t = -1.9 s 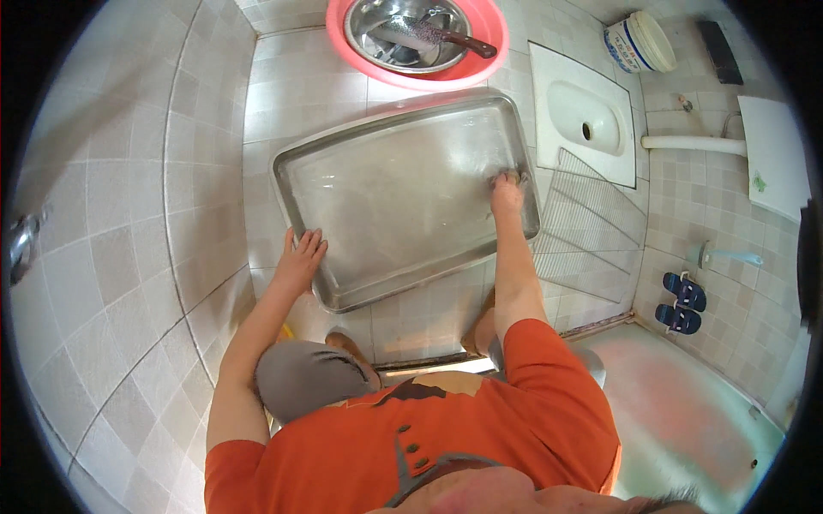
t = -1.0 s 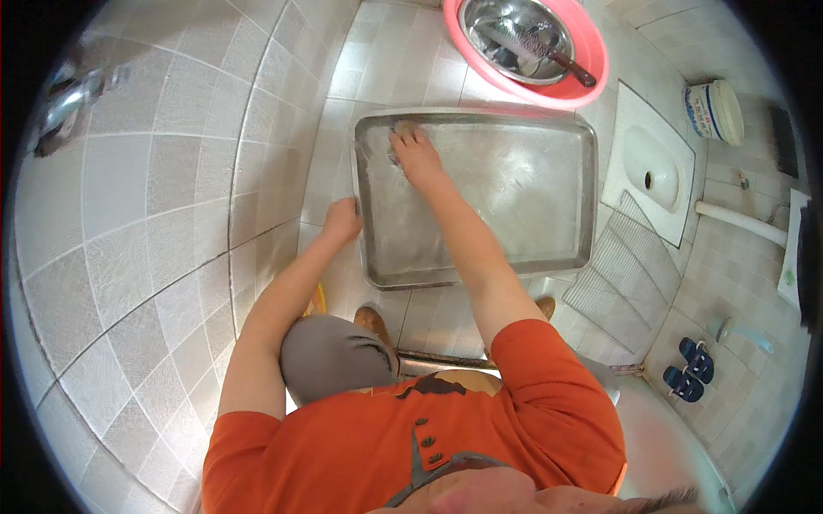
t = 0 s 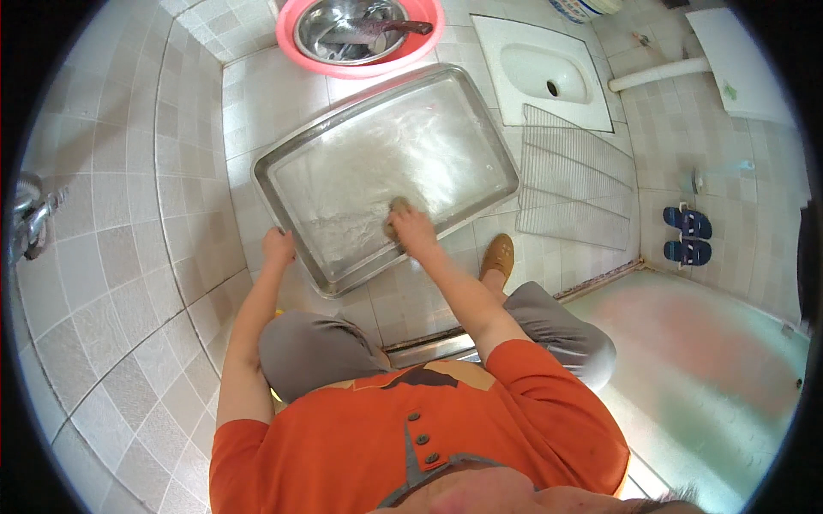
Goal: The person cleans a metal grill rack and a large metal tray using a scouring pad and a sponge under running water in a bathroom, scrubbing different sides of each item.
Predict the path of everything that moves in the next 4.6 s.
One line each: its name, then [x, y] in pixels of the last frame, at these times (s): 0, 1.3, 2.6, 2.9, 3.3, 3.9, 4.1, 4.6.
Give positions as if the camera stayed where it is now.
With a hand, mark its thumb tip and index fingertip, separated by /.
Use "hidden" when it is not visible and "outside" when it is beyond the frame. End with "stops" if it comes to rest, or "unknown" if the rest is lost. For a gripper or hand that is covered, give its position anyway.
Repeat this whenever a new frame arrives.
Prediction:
large rectangular metal tray: [386, 173] [414, 158] [437, 145] [453, 152] [462, 147] [496, 123] [511, 115] [526, 98]
round scouring sponge: [397, 213] [471, 194] [490, 182] [507, 191] [521, 189] [569, 161] [586, 144] [603, 63]
left hand: [291, 234]/[287, 238] [331, 230]/[331, 229] [324, 175]/[317, 175] [341, 164]/[335, 162] [351, 126]/[346, 128] [390, 63]/[384, 71] [410, 53]/[403, 62] [405, 116]/[408, 119]
right hand: [400, 230]/[394, 218] [478, 197]/[478, 200] [494, 187]/[493, 193] [510, 194]/[509, 200] [526, 192]/[524, 196] [581, 160]/[579, 168] [601, 134]/[601, 144] [610, 51]/[612, 51]

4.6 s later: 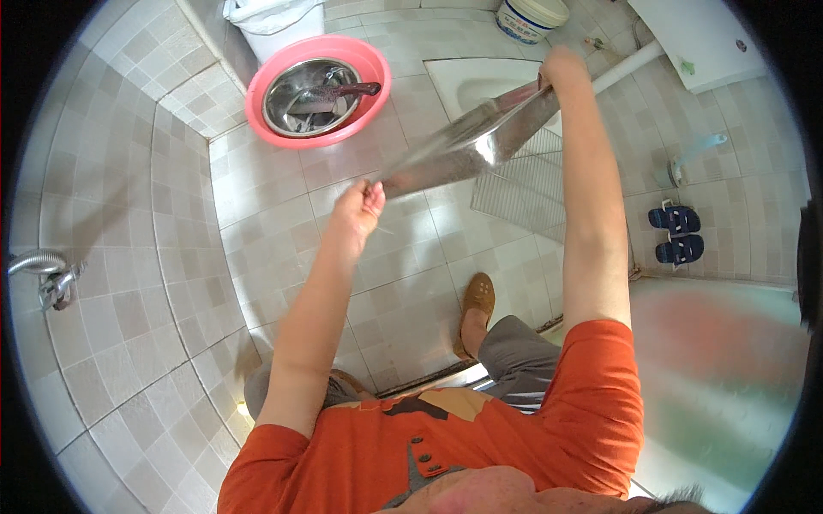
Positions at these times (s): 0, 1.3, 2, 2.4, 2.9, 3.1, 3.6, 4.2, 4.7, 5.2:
large rectangular metal tray: [469, 139] [398, 217] [319, 169] [249, 220] [276, 249] [298, 235] [299, 225] [286, 230] [286, 231] [277, 234]
round scouring sponge: [543, 82] [479, 243] [424, 174] [378, 272] [335, 351] [301, 320] [301, 308] [292, 317] [291, 322] [297, 329]
chrome faucet lever: [53, 292] [53, 292] [53, 292] [53, 292] [53, 292] [53, 292] [53, 292] [52, 278] [50, 268] [43, 289]
left hand: [362, 178]/[365, 181] [295, 197]/[290, 189] [194, 184]/[196, 174] [151, 282]/[144, 316] [168, 285]/[156, 263] [189, 281]/[185, 263] [197, 320]/[191, 309] [60, 271]/[43, 265] [55, 259]/[39, 264] [170, 281]/[168, 285]
right hand: [546, 67]/[550, 67] [484, 250]/[484, 253] [422, 166]/[414, 161] [403, 160]/[330, 232] [300, 295]/[296, 323] [285, 283]/[282, 297] [290, 285]/[286, 295] [279, 298]/[276, 308] [278, 299]/[273, 315] [284, 308]/[280, 321]

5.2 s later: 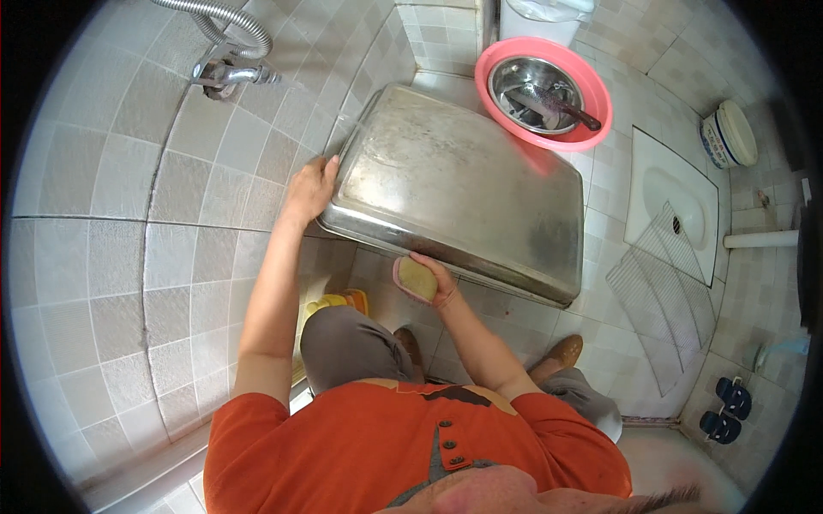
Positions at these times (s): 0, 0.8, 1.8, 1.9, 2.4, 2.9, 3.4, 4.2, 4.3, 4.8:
large rectangular metal tray: [458, 189] [460, 188] [452, 186] [456, 191] [456, 191] [460, 191] [469, 194] [461, 210] [460, 200] [431, 177]
round scouring sponge: [414, 278] [479, 221] [391, 121] [426, 101] [385, 135] [381, 192] [492, 198] [561, 238] [539, 215] [442, 168]
left hand: [333, 158]/[323, 160] [374, 171]/[353, 176] [355, 173]/[355, 184] [354, 170]/[355, 182] [342, 167]/[351, 180] [365, 172]/[353, 184] [369, 175]/[349, 183] [362, 177]/[349, 188] [360, 168]/[358, 181] [320, 168]/[323, 162]
right hand: [416, 253]/[404, 261] [468, 213]/[474, 196] [400, 129]/[402, 117] [412, 109]/[414, 104] [383, 162]/[375, 149] [396, 196]/[389, 184] [496, 190]/[495, 182] [552, 238]/[558, 231] [538, 222]/[541, 215] [458, 176]/[448, 163]

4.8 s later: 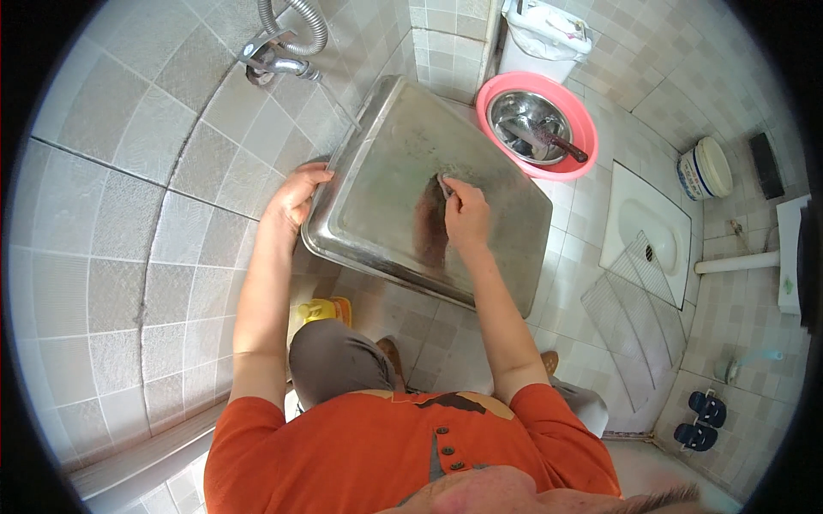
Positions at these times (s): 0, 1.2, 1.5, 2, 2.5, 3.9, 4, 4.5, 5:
large rectangular metal tray: [432, 193] [483, 245] [494, 243] [490, 258] [472, 265] [489, 257] [485, 264] [490, 246] [492, 250]
round scouring sponge: [445, 185] hidden hidden hidden hidden [401, 207] [392, 236] [402, 258] [411, 209]
left hand: [330, 171]/[331, 167] [546, 296]/[536, 277] [377, 215]/[363, 203] [373, 232]/[364, 237] [373, 239]/[366, 249] [389, 270]/[390, 258] [387, 272]/[389, 261] [386, 234]/[392, 234] [397, 261]/[389, 235]
right hand: [458, 194]/[451, 181] [583, 270]/[585, 266] [604, 295]/[602, 285] [610, 291]/[610, 287] [583, 290]/[591, 292] [403, 226]/[398, 216] [399, 252]/[391, 240] [403, 272]/[396, 257] [411, 227]/[406, 218]

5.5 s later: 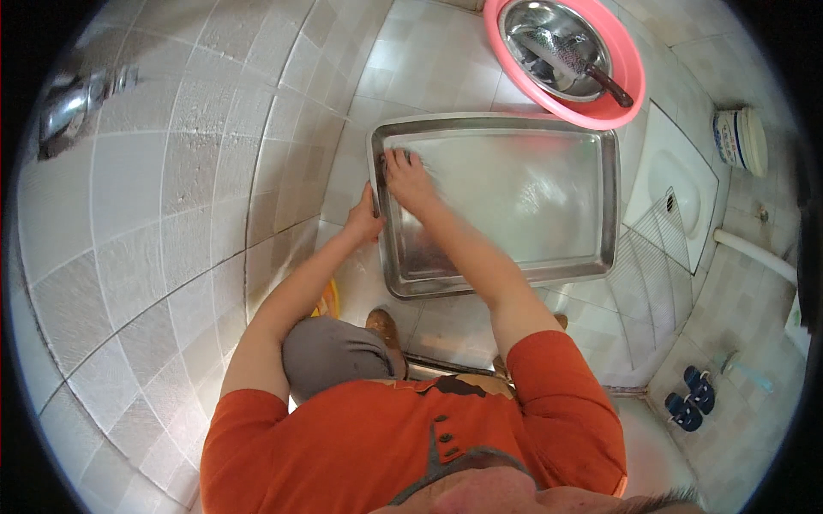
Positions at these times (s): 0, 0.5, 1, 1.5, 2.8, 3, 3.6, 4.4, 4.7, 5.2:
round scouring sponge: [400, 158] [474, 140] [433, 263] [425, 204] [456, 151] [582, 167] [464, 135] [501, 108] [544, 122] [504, 175]
left hand: [383, 219]/[369, 180] [386, 213]/[368, 184] [382, 201]/[368, 181] [376, 199]/[361, 174] [384, 242]/[382, 192] [385, 243]/[381, 193] [387, 243]/[384, 194] [382, 242]/[381, 189] stops
right hand: [396, 179]/[397, 166] [467, 155]/[468, 140] [444, 279]/[435, 273] [426, 239]/[416, 220] [456, 179]/[448, 163] [555, 175]/[566, 159] [452, 152]/[451, 131] [498, 121]/[500, 112] [541, 130]/[540, 115] [498, 190]/[500, 184]

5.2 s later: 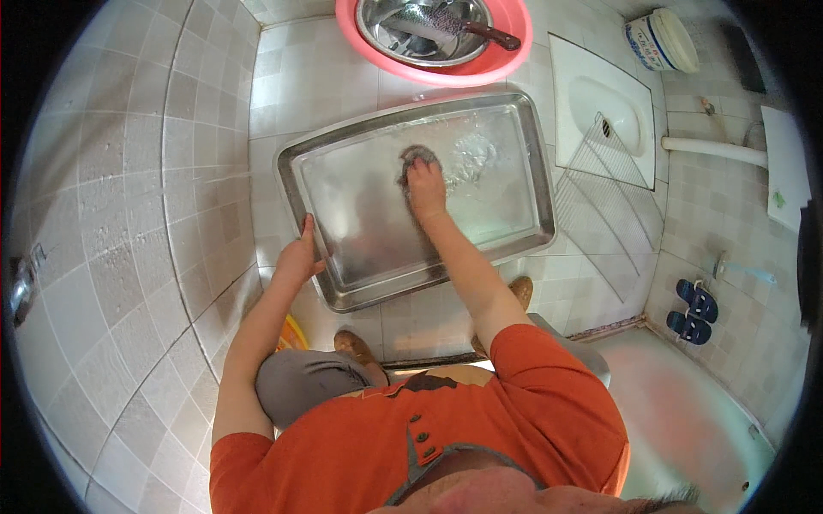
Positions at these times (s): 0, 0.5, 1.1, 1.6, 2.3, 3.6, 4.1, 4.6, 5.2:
large rectangular metal tray: [417, 194] [420, 191] [397, 174] [374, 164] [377, 167] [483, 199] [483, 200] [627, 383] [495, 240]
round scouring sponge: [417, 162] [520, 178] [504, 226] [482, 218] [480, 225] [599, 216] [546, 219] [580, 275] [555, 269]
left hand: [320, 265]/[304, 215] [303, 223]/[292, 192] [283, 209]/[273, 204] [66, 306]/[41, 308] [234, 221]/[210, 195] [374, 317]/[385, 314] [587, 474]/outside outside [353, 417]/[294, 437]
right hand: [415, 178]/[415, 172] [520, 179]/[530, 173] [510, 209]/[521, 206] [494, 204]/[500, 199] [493, 218]/[505, 209] [603, 206]/[607, 204] [544, 213]/[544, 212] [582, 252]/[582, 247] [563, 246]/[563, 244]

